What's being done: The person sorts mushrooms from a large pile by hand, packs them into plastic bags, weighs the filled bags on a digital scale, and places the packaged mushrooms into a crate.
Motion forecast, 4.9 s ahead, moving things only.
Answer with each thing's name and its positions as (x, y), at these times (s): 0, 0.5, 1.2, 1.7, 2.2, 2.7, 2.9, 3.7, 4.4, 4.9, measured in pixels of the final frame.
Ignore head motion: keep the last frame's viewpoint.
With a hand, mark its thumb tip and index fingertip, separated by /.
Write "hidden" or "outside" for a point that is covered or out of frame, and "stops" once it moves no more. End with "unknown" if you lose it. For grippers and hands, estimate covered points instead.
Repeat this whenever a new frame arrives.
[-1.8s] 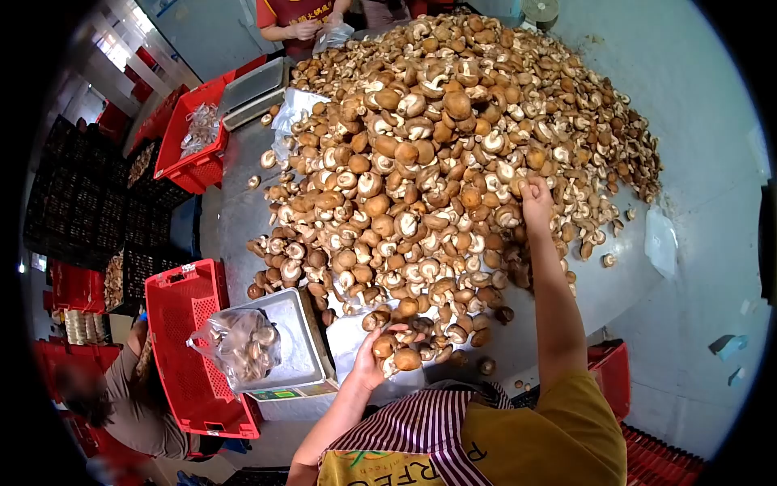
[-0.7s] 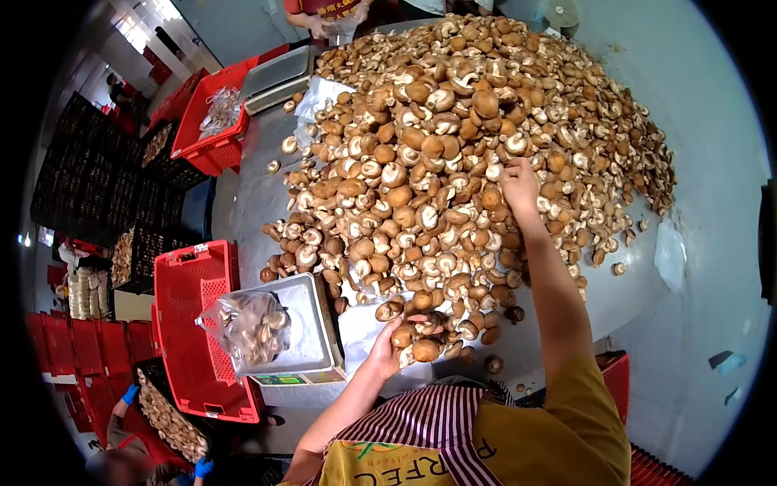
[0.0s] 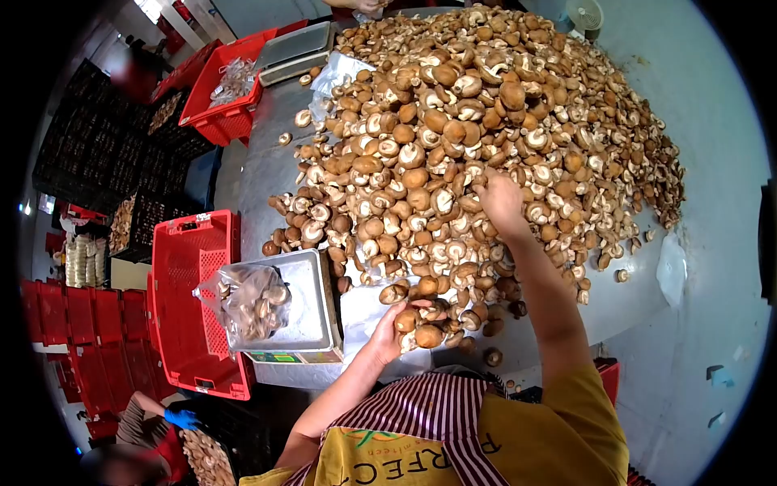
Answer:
handful of shiitake mushrooms: (420, 328) (421, 325) (408, 316) (401, 318) (389, 327) (377, 335) (377, 338) (376, 330) (382, 338) (379, 340)
left hand: (405, 300)/(430, 303) (407, 295)/(432, 298) (391, 287)/(419, 289) (382, 288)/(411, 290) (372, 300)/(404, 299) (357, 313)/(386, 311) (357, 314)/(385, 313) (356, 306)/(387, 305) (364, 312)/(394, 313) (357, 313)/(390, 312)
right hand: (481, 187)/(489, 182) (501, 219)/(490, 214) (443, 272)/(438, 266) (437, 209)/(441, 186) (434, 243)/(431, 226) (384, 228)/(386, 224) (400, 210)/(401, 204) (395, 186)/(399, 179) (458, 216)/(454, 210) (437, 198)/(451, 181)

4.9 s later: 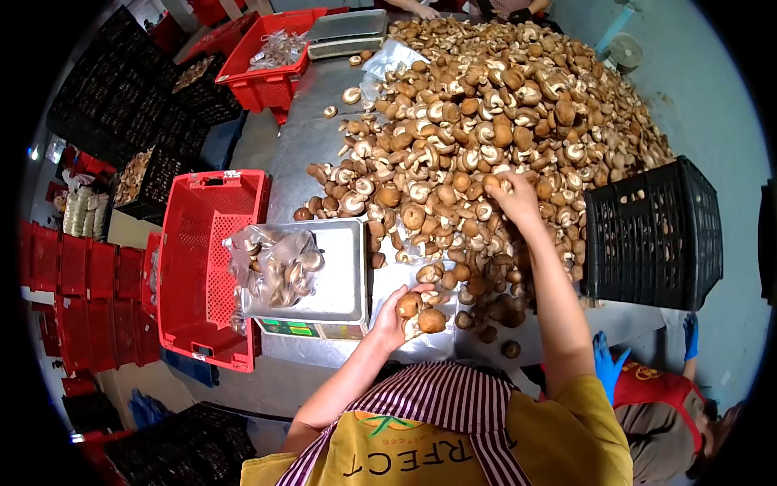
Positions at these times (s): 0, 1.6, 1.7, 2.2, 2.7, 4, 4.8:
left hand: (406, 284)/(436, 287) outside (486, 474)/(496, 463) (407, 371)/(413, 364) (397, 376)/(406, 364) (450, 343)/(448, 351) (444, 317)/(437, 328)
right hand: (492, 186)/(503, 175) outside outside (453, 338)/(455, 331) (407, 333)/(410, 332) (511, 334)/(514, 330) (523, 247)/(526, 246)

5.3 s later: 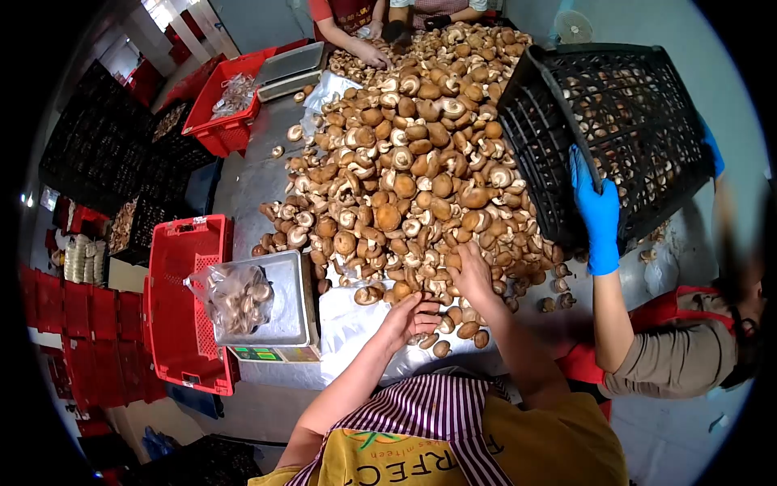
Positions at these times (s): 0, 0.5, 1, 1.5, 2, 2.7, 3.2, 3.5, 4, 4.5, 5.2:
handful of shiitake mushrooms: hidden (428, 309) (425, 306) (428, 318) (425, 301) (419, 312) (426, 335) (429, 351) (438, 352) (446, 359) hidden
left hand: (418, 293)/(431, 298) (427, 288)/(438, 292) (418, 279)/(444, 284) (424, 295)/(441, 293) (413, 280)/(433, 275) (406, 290)/(423, 284) (410, 315)/(429, 307) (427, 324)/(441, 326) (430, 331)/(454, 333) (444, 340)/(458, 340) (498, 450)/(527, 426)
right hand: (453, 267)/(458, 251) (464, 229)/(478, 204) (479, 244)/(487, 228) (470, 252)/(476, 234) (465, 197)/(471, 182) (444, 305)/(441, 302) (452, 324)/(453, 308) (443, 343)/(441, 326) (564, 312)/(580, 312) (537, 325)/(539, 315) (529, 439)/(523, 423)

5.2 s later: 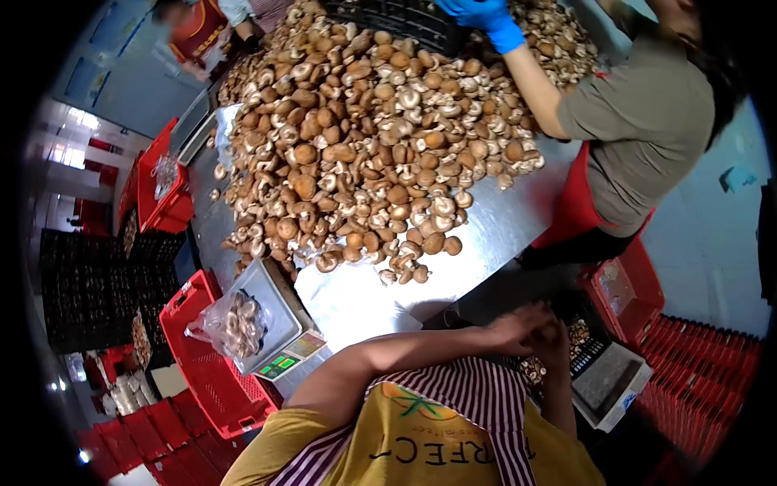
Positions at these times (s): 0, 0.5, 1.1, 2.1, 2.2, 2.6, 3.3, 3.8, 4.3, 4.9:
handful of shiitake mushrooms: hidden hidden hidden hidden hidden (340, 234) (346, 235) (333, 241) (337, 252) (308, 278)
left hand: (528, 350)/(545, 311) (459, 297)/(460, 277) (372, 341)/(367, 330) (353, 282)/(353, 274) (357, 265)/(357, 256) (322, 214)/(343, 207) (337, 211)/(352, 207) (311, 214)/(339, 203) (325, 244)/(332, 228) (297, 276)/(306, 251)
right hand: (557, 324)/(544, 310) (574, 303)/(577, 299) (369, 217)/(368, 210) (352, 122)/(352, 107) (353, 119)/(355, 106) (329, 182)/(327, 169) (322, 90)/(331, 66) (313, 148)/(317, 142) (277, 177)/(269, 161) (247, 149)/(242, 132)

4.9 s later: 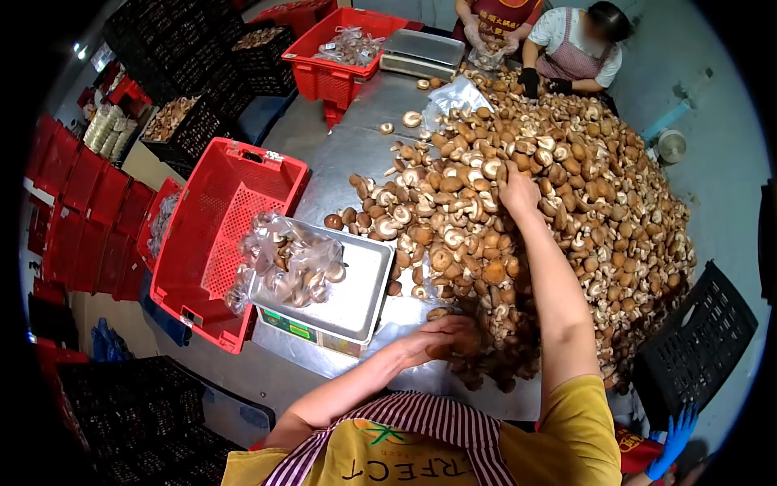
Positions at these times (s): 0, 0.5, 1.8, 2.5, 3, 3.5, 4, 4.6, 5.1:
handful of shiitake mushrooms: (453, 344) (434, 324) (407, 339) (410, 334) (412, 334) (416, 337) (409, 335) (405, 337) (403, 324)
left hand: (452, 337)/(469, 321) (424, 292)/(453, 307) (402, 318)/(420, 325) (408, 315)/(426, 321) (405, 312)/(424, 320) (411, 311)/(430, 324) (406, 310)/(425, 322) (399, 311)/(419, 321) (397, 300)/(416, 309)
right hand: (503, 182)/(513, 163) (444, 293)/(449, 273) (472, 224)/(477, 211) (444, 264)/(446, 242) (476, 216)/(483, 201) (465, 201)/(464, 194) (481, 190)/(476, 191) (488, 188)/(479, 195) (449, 189)/(448, 178)

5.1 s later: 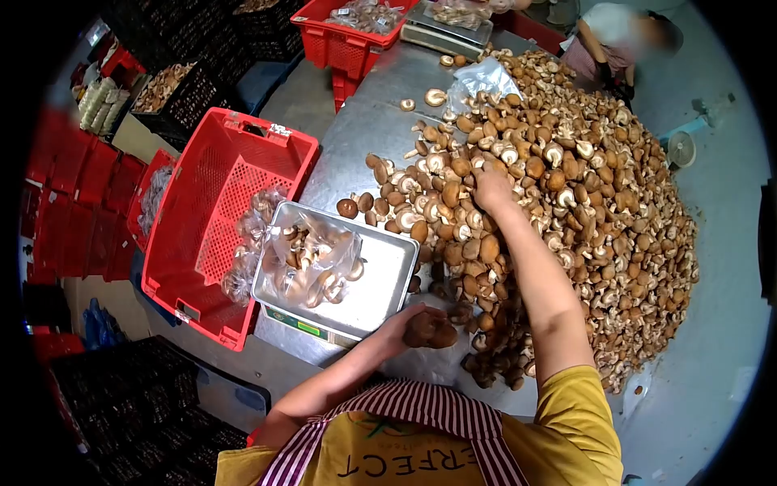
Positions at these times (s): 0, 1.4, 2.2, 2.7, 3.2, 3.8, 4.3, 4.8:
left hand: (423, 305)/(443, 314) (429, 324)/(443, 322) (433, 318)/(453, 302) (426, 321)/(443, 308) (432, 322)/(446, 312) (431, 317)/(445, 311) (418, 319)/(433, 311) (432, 315)/(443, 307)
right hand: (481, 183)/(479, 170) (450, 215)/(447, 201) (474, 308)/(454, 297) (550, 217)/(565, 194) (581, 184)/(582, 171) (536, 207)/(542, 189) (597, 221)/(611, 206) (534, 202)/(545, 184)

